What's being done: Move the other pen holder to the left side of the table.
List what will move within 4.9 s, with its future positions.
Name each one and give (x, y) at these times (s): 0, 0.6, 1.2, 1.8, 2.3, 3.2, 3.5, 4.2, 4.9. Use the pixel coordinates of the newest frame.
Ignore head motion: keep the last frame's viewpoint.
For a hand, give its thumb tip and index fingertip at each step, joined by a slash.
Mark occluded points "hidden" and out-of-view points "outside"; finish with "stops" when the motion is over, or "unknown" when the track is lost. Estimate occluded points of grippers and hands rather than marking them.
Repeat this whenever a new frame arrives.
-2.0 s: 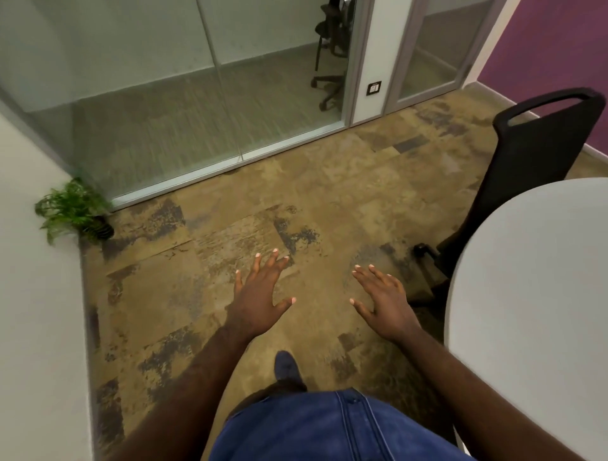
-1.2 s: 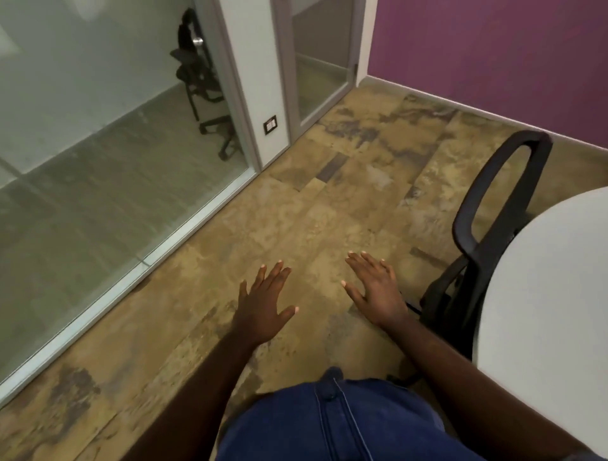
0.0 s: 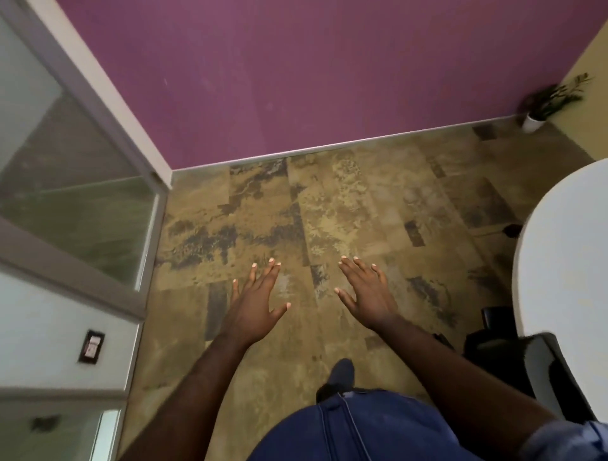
left hand: (289, 300)/(276, 259) (356, 171)/(356, 142) (449, 147)/(471, 123) (529, 136)/(558, 119) (587, 135)/outside outside outside outside outside
right hand: (339, 288)/(341, 263) (397, 182)/(408, 171) (474, 168)/(502, 159) (560, 179)/(593, 180) (600, 176)/outside outside outside outside outside

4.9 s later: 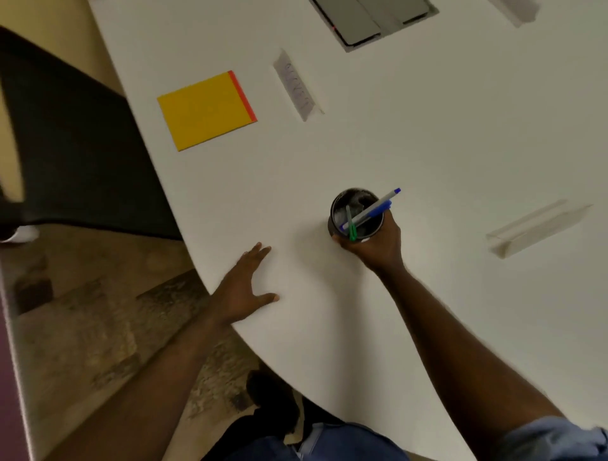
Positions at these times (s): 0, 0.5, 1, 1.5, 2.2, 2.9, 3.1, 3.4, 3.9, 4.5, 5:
black mesh pen holder with pens: (355, 215) (112, 337) outside outside outside outside outside outside outside outside outside
left hand: (275, 299)/(263, 248) (119, 390)/(74, 339) outside outside outside outside outside outside outside outside outside
right hand: (327, 243)/(351, 207) (84, 390)/(93, 321) outside outside outside outside outside outside outside outside outside

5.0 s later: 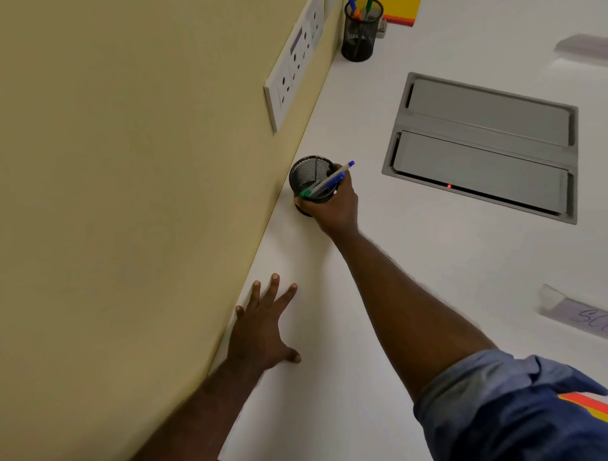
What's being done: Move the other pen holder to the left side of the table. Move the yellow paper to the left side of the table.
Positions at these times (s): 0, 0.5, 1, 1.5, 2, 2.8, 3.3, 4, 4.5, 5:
black mesh pen holder with pens: (313, 183) (304, 171) stops
yellow notepad with red edge: (589, 405) (589, 405) (589, 405) (589, 405) (549, 457) (543, 437) (398, 319) (304, 269) (297, 269) (293, 272)
left hand: (304, 354)/(292, 279) (305, 354)/(291, 279) (304, 359)/(293, 281) (397, 365)/(375, 310) (536, 438)/(497, 407) (504, 393)/(504, 393) (338, 319)/(348, 317) (317, 400)/(282, 336) (315, 400)/(281, 334) (315, 409)/(303, 363)
right hand: (295, 200)/(327, 169) (288, 188)/(319, 157) (341, 276)/(380, 237) (491, 387)/(563, 373) outside outside (451, 340)/(447, 331) (340, 281)/(339, 278) (329, 278)/(333, 282) (342, 313)/(345, 306)

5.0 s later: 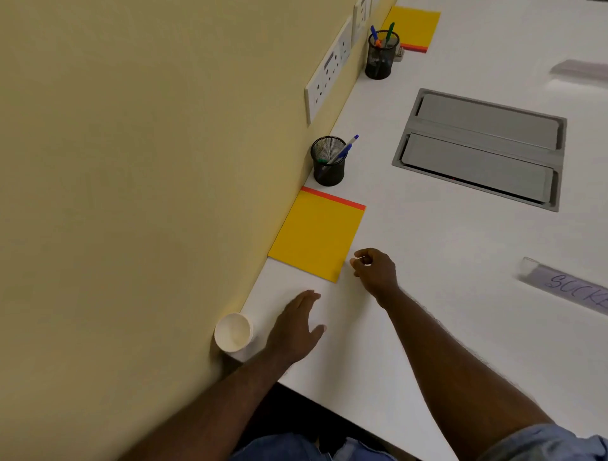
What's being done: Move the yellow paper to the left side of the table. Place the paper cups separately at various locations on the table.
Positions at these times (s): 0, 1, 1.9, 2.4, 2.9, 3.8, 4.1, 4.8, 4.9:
white paper cup: (234, 333) (224, 340) (351, 376) outside hidden hidden hidden outside outside
left hand: (324, 328)/(317, 296) (241, 358)/(222, 340) (353, 386)/(330, 331) outside unknown
right hand: (350, 263)/(353, 260) (229, 361)/(245, 309) (318, 389)/(371, 346) outside unknown

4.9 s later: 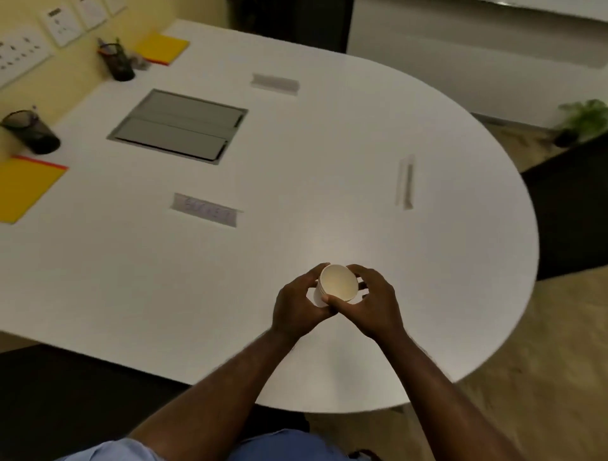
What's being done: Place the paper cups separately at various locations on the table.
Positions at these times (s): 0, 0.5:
white paper cup: (338, 284) (270, 217)
left hand: (344, 303)/(329, 268) (266, 267)/(239, 247)
right hand: (324, 298)/(346, 268) (260, 225)/(276, 204)

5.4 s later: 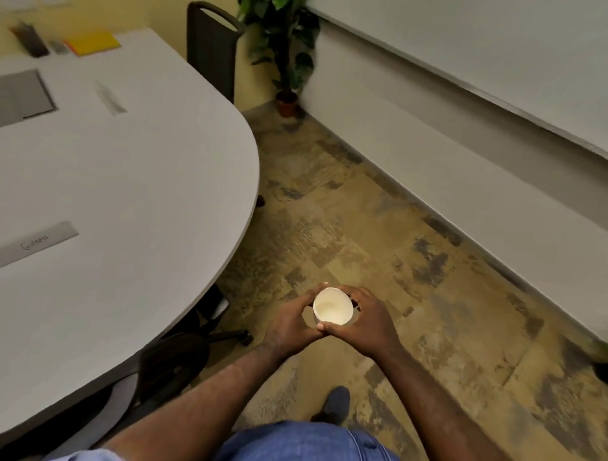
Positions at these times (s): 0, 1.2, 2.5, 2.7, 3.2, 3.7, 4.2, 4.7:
white paper cup: (333, 307) (153, 191) (87, 212) stops
white paper cup: hidden (166, 226) (121, 227) (133, 222) (197, 147) (245, 105) (223, 89) (179, 82)
left hand: (335, 328)/(327, 282) (185, 221)/(151, 221) (142, 216)/(103, 234) (155, 211)/(116, 226) (212, 151)/(186, 146) (256, 106)/(236, 102) (231, 92)/(215, 85) (188, 112)/(156, 116)
right hand: (317, 325)/(336, 288) (154, 196)/(142, 175) (93, 200)/(85, 177) (119, 180)/(115, 170) (198, 147)/(186, 137) (245, 104)/(236, 98) (223, 91)/(216, 89) (176, 83)/(171, 76)

